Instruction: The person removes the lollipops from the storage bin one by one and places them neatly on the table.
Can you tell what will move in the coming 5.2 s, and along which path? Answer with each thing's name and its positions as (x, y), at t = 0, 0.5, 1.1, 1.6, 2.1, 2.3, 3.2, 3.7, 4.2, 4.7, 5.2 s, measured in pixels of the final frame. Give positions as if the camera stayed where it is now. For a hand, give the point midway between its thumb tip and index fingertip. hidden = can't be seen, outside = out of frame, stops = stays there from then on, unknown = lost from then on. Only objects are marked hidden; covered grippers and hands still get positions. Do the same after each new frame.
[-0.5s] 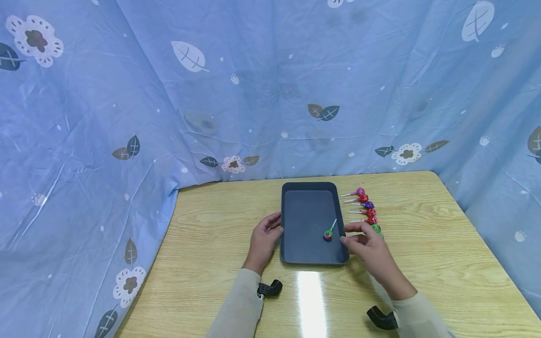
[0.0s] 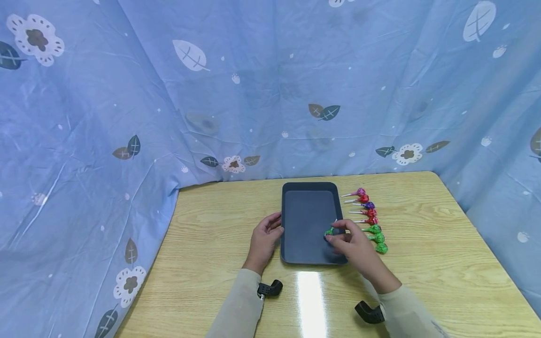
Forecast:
red lollipop with green wrapper: (329, 232) (329, 233) (320, 236) (317, 239) (317, 239) (318, 238) (319, 232) (321, 231) (321, 231) (326, 229) (337, 229)
right hand: (332, 232) (324, 232) (318, 238) (317, 242) (316, 243) (317, 241) (319, 235) (322, 234) (322, 233) (330, 231) (342, 231)

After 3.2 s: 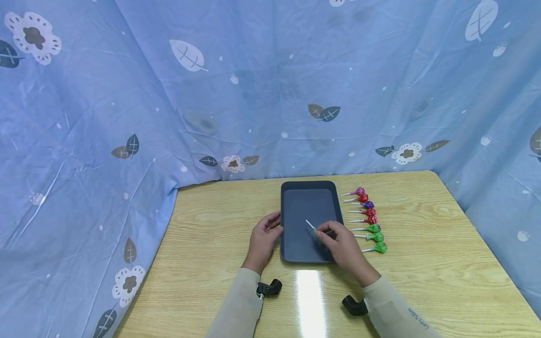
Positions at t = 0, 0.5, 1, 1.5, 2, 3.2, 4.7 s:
red lollipop with green wrapper: (319, 232) (320, 230) (320, 231) (325, 229) (336, 229) (363, 238) hidden
right hand: (318, 234) (321, 233) (322, 233) (329, 231) (341, 231) (369, 238) unknown

